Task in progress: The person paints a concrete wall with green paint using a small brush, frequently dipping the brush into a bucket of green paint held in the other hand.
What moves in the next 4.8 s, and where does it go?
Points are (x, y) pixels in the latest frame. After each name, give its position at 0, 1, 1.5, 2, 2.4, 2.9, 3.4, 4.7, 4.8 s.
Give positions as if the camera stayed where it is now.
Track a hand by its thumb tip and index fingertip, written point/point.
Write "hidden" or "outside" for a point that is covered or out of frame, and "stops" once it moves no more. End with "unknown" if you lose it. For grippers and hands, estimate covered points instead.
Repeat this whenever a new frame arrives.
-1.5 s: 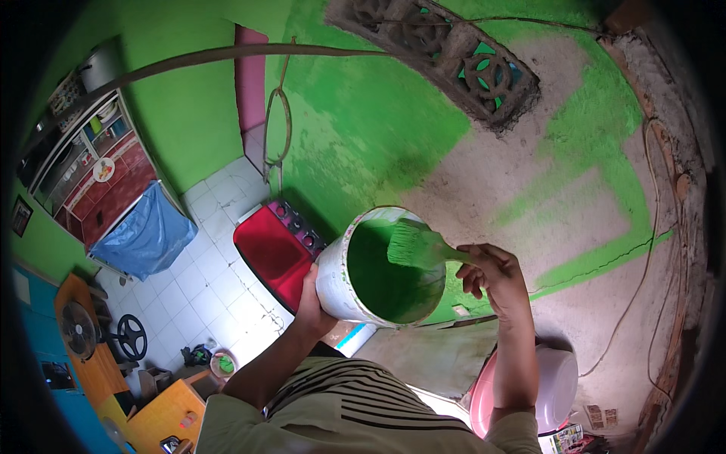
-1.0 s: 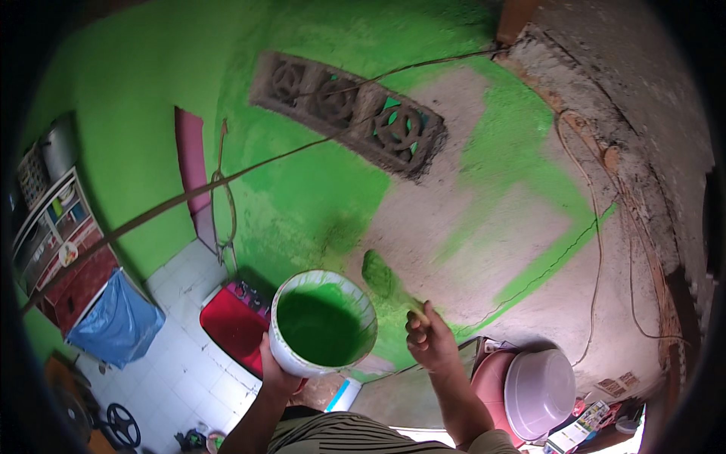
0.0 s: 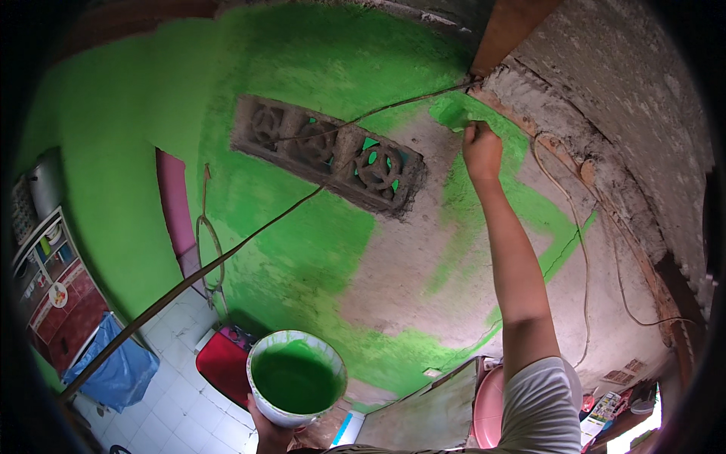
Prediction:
white bucket of green paint: (296, 377) (300, 374) (302, 375) (300, 376) (300, 375) (300, 373) (301, 375) (321, 371) (320, 371)
small green paintbrush: (458, 117) (450, 118) (450, 139) (447, 109) (424, 117) (402, 126) (458, 107) (450, 133) (461, 143)
right hand: (470, 125)/(471, 125) (447, 133)/(452, 136) (459, 145)/(460, 144) (456, 116)/(457, 119) (433, 126)/(433, 129) (410, 135)/(412, 136) (464, 113)/(463, 117) (465, 159)/(458, 144) (472, 163)/(467, 149)

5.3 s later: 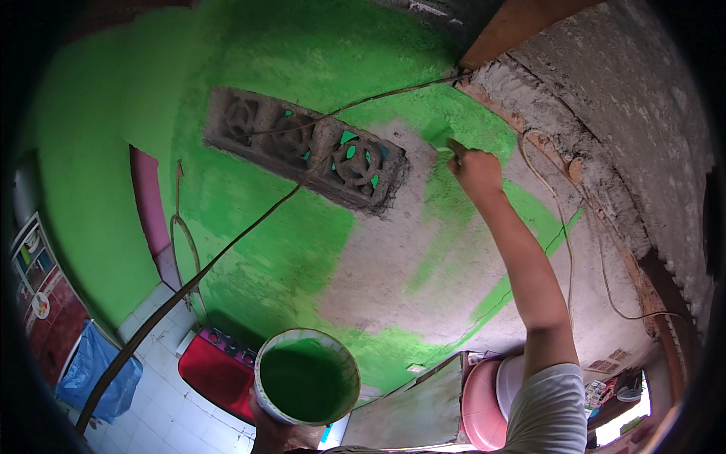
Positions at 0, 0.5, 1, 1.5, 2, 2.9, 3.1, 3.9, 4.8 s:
small green paintbrush: (442, 137) (450, 147) (467, 121) (451, 123) (470, 128) (490, 130) (444, 138) (363, 337) (320, 375)
left hand: (250, 386)/(277, 368) (258, 384)/(283, 365) (261, 399)/(281, 372) (257, 389)/(278, 373) (264, 387)/(276, 376) (258, 389)/(278, 374) (273, 392)/(278, 381) (255, 383)/(277, 368) (260, 382)/(288, 372)
right hand: (453, 162)/(451, 142) (452, 178)/(452, 158) (469, 148)/(471, 133) (448, 144)/(452, 128) (471, 148)/(476, 135) (480, 148)/(489, 136) (443, 159)/(448, 146) (406, 342)/(393, 325) (340, 384)/(329, 371)

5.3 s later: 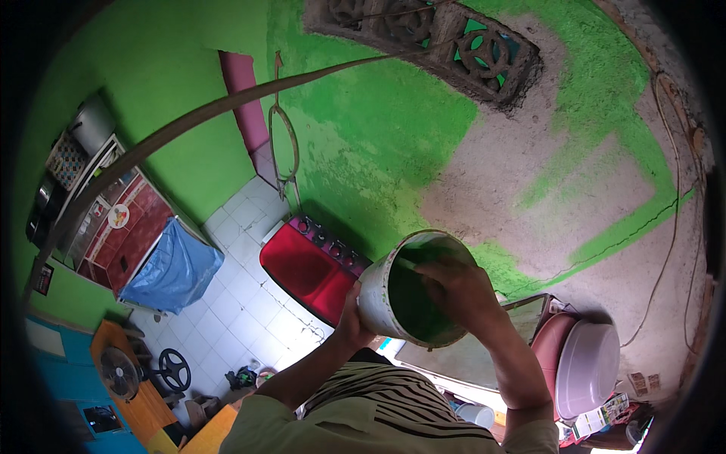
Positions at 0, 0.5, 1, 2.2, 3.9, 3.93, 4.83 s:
white bucket of green paint: (417, 288) (409, 278) (403, 269) (376, 274) (382, 283) stops
small green paintbrush: (411, 266) (435, 266) (477, 237) (562, 56) (575, 40) (576, 42) (544, 17)
left hand: (355, 280)/(384, 272) (346, 278)/(377, 269) (339, 272)/(370, 258) (361, 302)/(343, 272) (321, 286)/(353, 270) stops
right hand: (430, 282)/(422, 270) (481, 278)/(472, 268) (507, 257)/(498, 254) (570, 74)/(573, 68) (571, 67)/(577, 63) (572, 66)/(578, 61) (557, 37)/(556, 23)

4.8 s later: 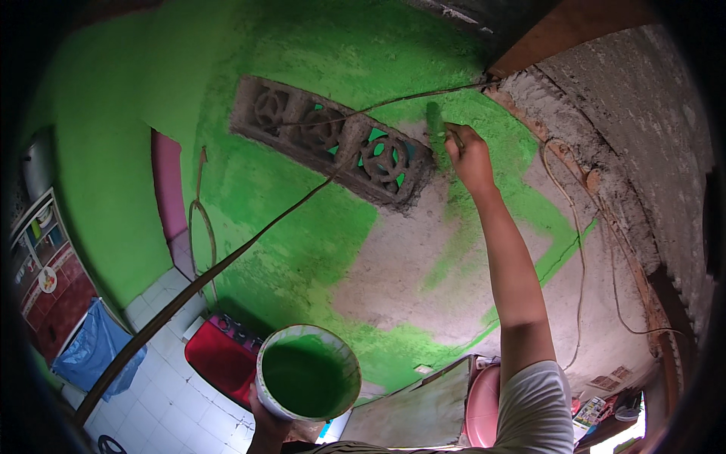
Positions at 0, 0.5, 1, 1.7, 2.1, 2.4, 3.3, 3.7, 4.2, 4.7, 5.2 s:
white bucket of green paint: (309, 373) (310, 372) (309, 374) (300, 374) (298, 376) (297, 377) (299, 377) (293, 377) (289, 376) (299, 376) (305, 361)
small green paintbrush: (438, 123) (428, 121) (431, 141) (415, 139) (417, 135) (416, 122) (437, 118) (438, 111) (387, 125) (406, 132) (392, 242)
right hand: (448, 139)/(448, 126) (442, 139)/(440, 125) (445, 171)/(440, 154) (423, 171)/(420, 157) (411, 166)/(413, 151) (412, 159)/(411, 145) (434, 139)/(440, 133) (443, 130)/(447, 124) (391, 141)/(395, 132) (411, 148)/(415, 139) (434, 250)/(427, 244)

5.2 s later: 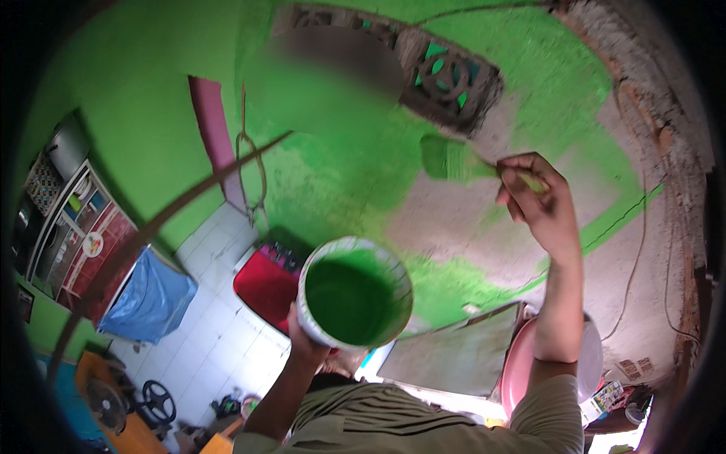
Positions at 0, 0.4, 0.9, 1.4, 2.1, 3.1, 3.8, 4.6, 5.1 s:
white bucket of green paint: (354, 293) (377, 298) (387, 299) (381, 289) (361, 295) (340, 300) (348, 300) stops
small green paintbrush: (459, 162) (390, 290) (393, 295) (424, 279) (512, 126) (488, 66) (490, 48) (520, 66) (536, 71)
left hand: (294, 298)/(323, 281) (316, 299)/(344, 285) (324, 299)/(356, 287) (317, 293)/(345, 279) (302, 303)/(329, 287) (297, 313)/(310, 296) (307, 315)/(309, 303) (320, 314)/(331, 293) unknown
right hand: (508, 176)/(499, 170) (398, 298)/(406, 297) (401, 305)/(403, 298) (472, 273)/(460, 276) (545, 163)/(533, 150) (495, 103)/(488, 79) (496, 83)/(493, 67) (517, 97)/(515, 75) (529, 97)/(529, 83)

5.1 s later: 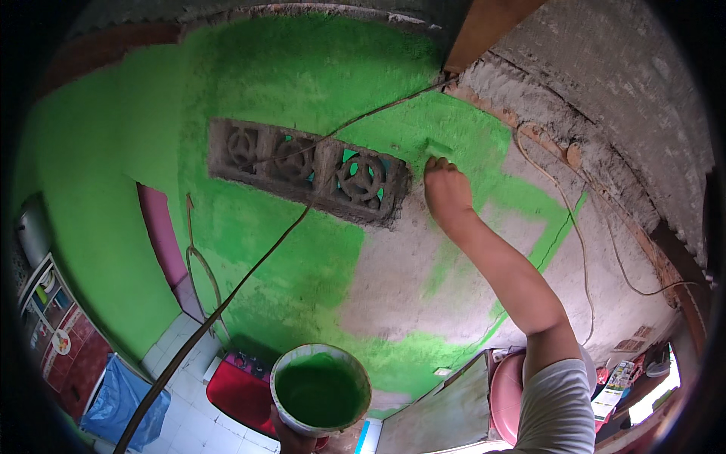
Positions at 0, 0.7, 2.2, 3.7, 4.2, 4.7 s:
white bucket of green paint: (319, 391) (321, 388) (339, 385) (308, 396) (322, 393) (329, 392)
small green paintbrush: (437, 151) (415, 117) (454, 164) (433, 170) (484, 150) (504, 147)
right hand: (434, 178)/(432, 165) (432, 148)/(422, 128) (463, 184)/(466, 173) (447, 178)/(447, 169) (490, 186)/(486, 164) (502, 181)/(502, 163)

